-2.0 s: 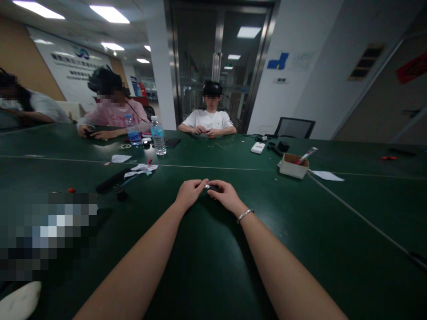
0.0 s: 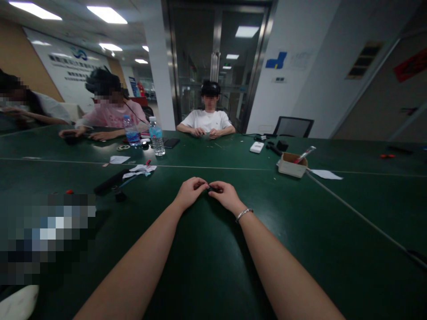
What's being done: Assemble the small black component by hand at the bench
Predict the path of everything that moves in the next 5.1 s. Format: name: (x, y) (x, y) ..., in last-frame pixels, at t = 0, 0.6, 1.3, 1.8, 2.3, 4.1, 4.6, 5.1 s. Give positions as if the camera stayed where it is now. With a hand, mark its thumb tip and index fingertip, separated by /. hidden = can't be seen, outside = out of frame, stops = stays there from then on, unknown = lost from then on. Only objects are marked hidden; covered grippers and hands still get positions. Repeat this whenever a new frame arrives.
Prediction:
black plug-like component: (214, 188) (213, 189) (211, 191) (212, 190) (217, 190) (308, 202) stops
black plug-like component: (120, 197) (120, 197) (120, 197) (120, 197) (120, 197) (139, 189) (212, 193) (213, 196)
left hand: (207, 185)/(208, 183) (206, 185)/(208, 183) (204, 182)/(201, 195) (207, 182)/(203, 190) (201, 178)/(200, 186) (142, 187)/(142, 187) (218, 197)/(217, 194) (216, 196)/(215, 192)
right hand: (208, 193)/(207, 186) (209, 193)/(208, 185) (208, 195)/(206, 189) (208, 194)/(207, 187) (213, 196)/(213, 190) (307, 195)/(309, 195) (304, 194)/(306, 197) (304, 192)/(304, 194)

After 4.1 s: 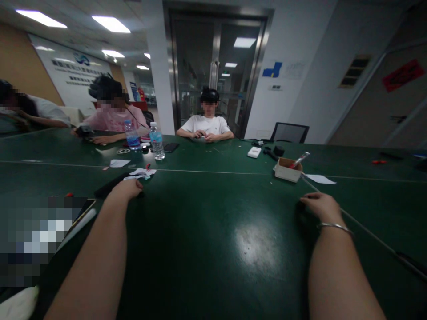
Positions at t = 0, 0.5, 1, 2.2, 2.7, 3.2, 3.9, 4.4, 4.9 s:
black plug-like component: (139, 193) (210, 197) (210, 199) (213, 191) stops
left hand: (141, 190)/(141, 190) (216, 201)/(215, 198) (214, 200)/(213, 196) (206, 188)/(207, 185) (206, 187)/(207, 187) (205, 185)/(204, 195) (205, 188)/(204, 192) (206, 192)/(206, 188) (203, 191)/(206, 187)
right hand: (302, 199)/(304, 199) (299, 198)/(300, 201) (299, 196)/(299, 199) (214, 181)/(212, 183) (211, 191)/(210, 186) (210, 194)/(208, 186) (212, 187)/(210, 192) (214, 185)/(213, 194) (212, 188)/(211, 190)

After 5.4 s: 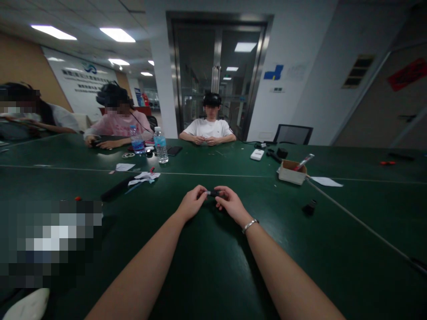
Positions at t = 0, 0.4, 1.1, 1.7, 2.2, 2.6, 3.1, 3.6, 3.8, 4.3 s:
left hand: (207, 193)/(208, 193) (209, 193)/(208, 201) (207, 190)/(205, 202) (209, 193)/(210, 189) (208, 190)/(207, 194) (210, 194)/(211, 191) (210, 192)/(209, 198) (208, 189)/(204, 203) (207, 188)/(203, 204) (202, 186)/(204, 198)

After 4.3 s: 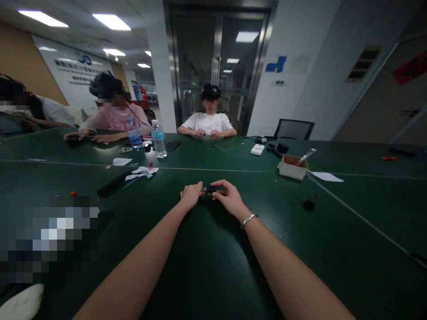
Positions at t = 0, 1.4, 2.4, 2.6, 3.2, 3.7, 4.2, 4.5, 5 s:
left hand: (201, 181)/(204, 193) (209, 189)/(210, 188) (207, 184)/(206, 193) (206, 183)/(204, 195) (204, 178)/(203, 196) (208, 187)/(209, 185) (208, 186)/(207, 194) (206, 183)/(205, 195) (205, 182)/(204, 196)
right hand: (212, 195)/(212, 186) (217, 185)/(217, 187) (213, 193)/(215, 186) (212, 194)/(214, 187) (213, 193)/(211, 188) stops

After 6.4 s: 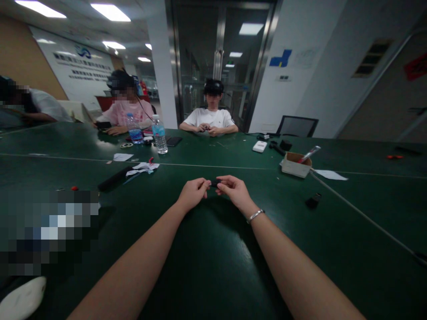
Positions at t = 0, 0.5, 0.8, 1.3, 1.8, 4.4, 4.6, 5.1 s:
black plug-like component: (215, 183) (217, 185) (218, 185) (218, 185) (216, 186) (219, 187) stops
left hand: (210, 182)/(209, 189) (211, 187)/(214, 183) (214, 187)/(214, 178) (211, 186)/(213, 182) (212, 186)/(214, 181) (41, 226)/(52, 204) (38, 235)/(53, 206) (33, 236)/(50, 207)
right hand: (217, 185)/(217, 179) (219, 182)/(219, 186) (220, 181)/(220, 185) (220, 182)/(219, 185) (218, 183)/(218, 186) (221, 184)/(221, 185) stops

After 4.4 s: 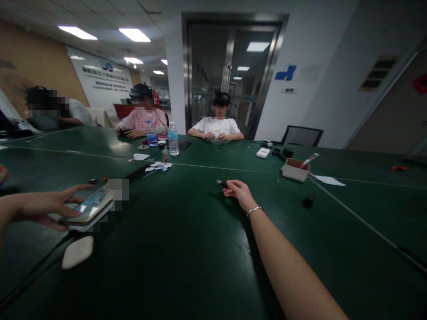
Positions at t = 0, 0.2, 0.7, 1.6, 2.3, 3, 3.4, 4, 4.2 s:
left hand: (92, 200)/(94, 187) (89, 207)/(94, 190) (86, 207)/(91, 191) (190, 189)/(190, 176) (215, 177)/(215, 175) (222, 177)/(222, 183) (220, 175)/(223, 178) (219, 182)/(220, 178) (219, 181)/(219, 177)

